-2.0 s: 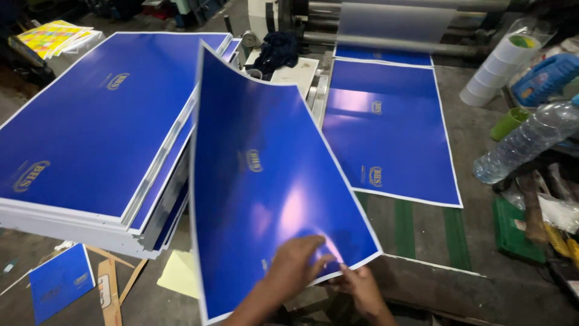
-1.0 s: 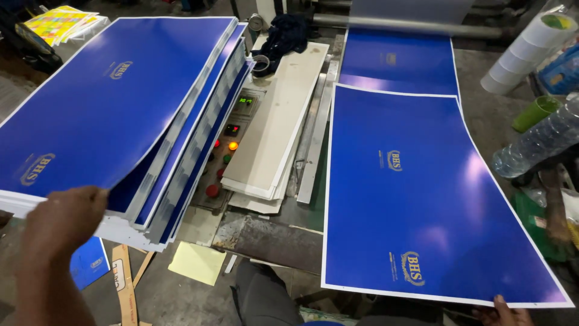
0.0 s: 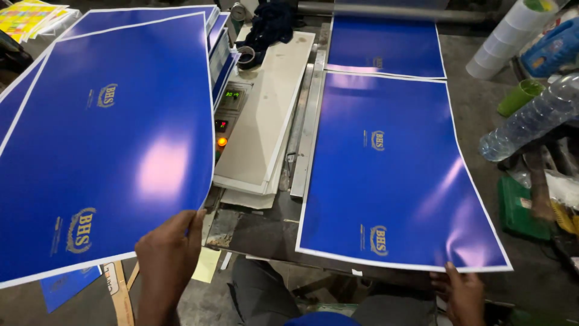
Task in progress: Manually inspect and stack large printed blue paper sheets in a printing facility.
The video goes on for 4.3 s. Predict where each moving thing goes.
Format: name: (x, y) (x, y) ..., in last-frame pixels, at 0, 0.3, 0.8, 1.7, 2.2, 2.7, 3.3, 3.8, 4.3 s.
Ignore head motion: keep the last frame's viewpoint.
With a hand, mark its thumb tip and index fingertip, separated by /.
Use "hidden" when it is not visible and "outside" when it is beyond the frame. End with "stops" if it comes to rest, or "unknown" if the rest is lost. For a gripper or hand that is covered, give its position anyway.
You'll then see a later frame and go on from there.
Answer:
large blue printed sheet: (391, 168) (388, 152) (400, 63) stops
large blue printed sheet: (113, 145) (105, 156) (213, 188) (363, 194) (387, 195) (412, 197) (402, 169) (404, 139) (404, 139)
large blue printed sheet: (113, 18) (113, 18) (113, 18) (113, 18) (92, 129) (144, 159) (142, 169) (163, 178) (241, 182)
left hand: (201, 211)/(194, 218) (209, 219)/(207, 214) (342, 249)/(336, 248) (121, 213)/(97, 216) (143, 212)/(135, 227) (249, 225)/(243, 225) (249, 231)/(245, 229) (293, 242)/(289, 237) (341, 255)/(332, 243)
right hand: (449, 265)/(449, 261) (441, 243)/(438, 239) (327, 277)/(328, 249) (456, 266)/(458, 251) unknown

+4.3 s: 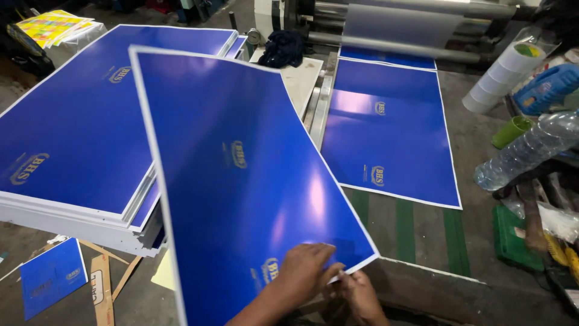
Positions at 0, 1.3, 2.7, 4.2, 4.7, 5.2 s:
large blue printed sheet: (249, 186) (410, 219) (390, 82) stops
large blue printed sheet: (86, 118) (118, 96) (197, 160) (406, 210) (409, 214) (387, 182)
large blue printed sheet: hidden hidden (98, 102) (98, 102) (160, 115) (152, 142)
left hand: (337, 264)/(329, 253) (59, 191)/(53, 192) (296, 242)/(292, 235) (128, 201)/(114, 206) (165, 196)/(154, 214) (215, 214)/(210, 224)
right hand: (338, 275)/(334, 275) outside (389, 259)/(390, 248) (497, 323)/(505, 306) outside/(486, 315) (440, 269)/(441, 267)

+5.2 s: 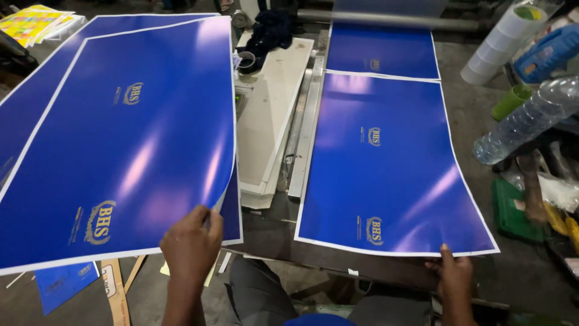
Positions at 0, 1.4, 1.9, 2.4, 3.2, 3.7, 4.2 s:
large blue printed sheet: (387, 163) (386, 70) stops
large blue printed sheet: (127, 145) (352, 169) (423, 195) (407, 200) (390, 168) (371, 57) (371, 57)
large blue printed sheet: (231, 217) (145, 163) (154, 132) (144, 146) (143, 155) (216, 176) (303, 195)
left hand: (212, 208)/(207, 218) (249, 250)/(248, 217) (184, 211)/(182, 202) (192, 213)/(187, 211) (194, 224)/(189, 219) (310, 247)/(306, 231) (189, 212)/(187, 206)
right hand: (444, 245)/(444, 243) (425, 256)/(425, 249) (509, 298)/(511, 288) (482, 311)/(487, 300) (453, 263)/(447, 263) (349, 250)/(346, 234) (409, 261)/(408, 251)

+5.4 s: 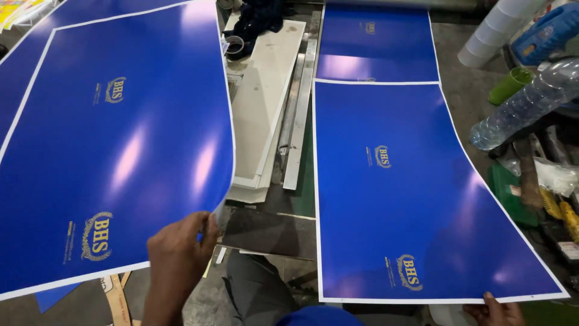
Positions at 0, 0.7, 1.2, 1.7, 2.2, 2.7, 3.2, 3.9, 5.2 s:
large blue printed sheet: (403, 190) (376, 188) (426, 67) (426, 67) (426, 67) (426, 67) (426, 67) (426, 67) hidden
large blue printed sheet: (113, 149) (111, 162) (107, 177) (208, 181) (280, 185) (366, 179) (404, 198) (393, 165) (396, 87)
large blue printed sheet: (23, 63) (23, 63) (23, 63) (23, 63) (23, 63) (23, 63) (61, 89) (161, 143) (241, 166)
left hand: (212, 217)/(205, 220) (230, 222)/(225, 222) (246, 241)/(242, 233) (333, 240)/(325, 241) (235, 215)/(237, 206) (105, 210)/(90, 216) (92, 198)/(88, 210) (233, 212)/(230, 211) (273, 233)/(269, 222)
right hand: (488, 294)/(493, 282) (447, 273)/(448, 269) (432, 242)/(433, 234) (320, 262)/(320, 242) (376, 242)/(373, 235) (468, 258)/(469, 248) (494, 303)/(502, 287) (452, 261)/(453, 259) (356, 244)/(352, 240)

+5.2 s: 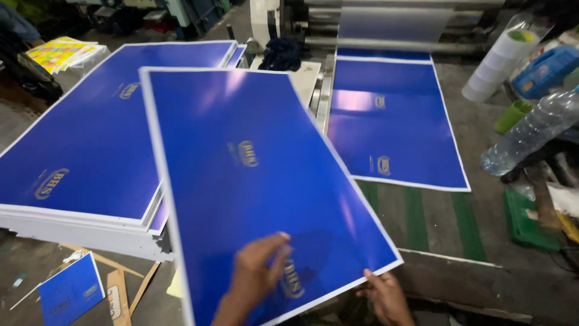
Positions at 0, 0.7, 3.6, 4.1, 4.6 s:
large blue printed sheet: (258, 190) (410, 209) (373, 90) stops
large blue printed sheet: (95, 131) (95, 131) hidden hidden (401, 216)
large blue printed sheet: hidden hidden (90, 129) (159, 158) (177, 178)
left hand: (285, 251)/(282, 240) (117, 239)/(104, 238) (117, 189)/(115, 198) (241, 218)/(238, 219) (281, 228)/(276, 225)
right hand: (365, 274)/(361, 270) (485, 313)/(486, 303) unknown

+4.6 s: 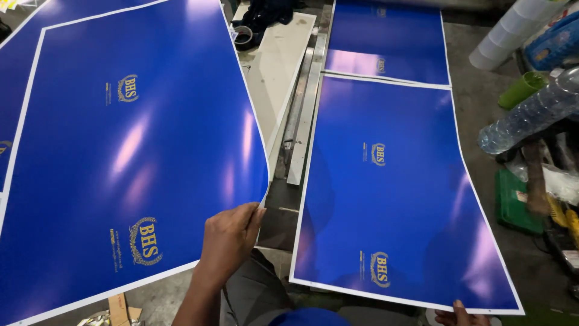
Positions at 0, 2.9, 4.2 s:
large blue printed sheet: (394, 186) (402, 34) (402, 34)
large blue printed sheet: (136, 154) (404, 197) (400, 128)
large blue printed sheet: (16, 81) hidden (212, 170)
right hand: (458, 299)/(458, 283) (475, 300)/(481, 286) (341, 263)/(337, 250)

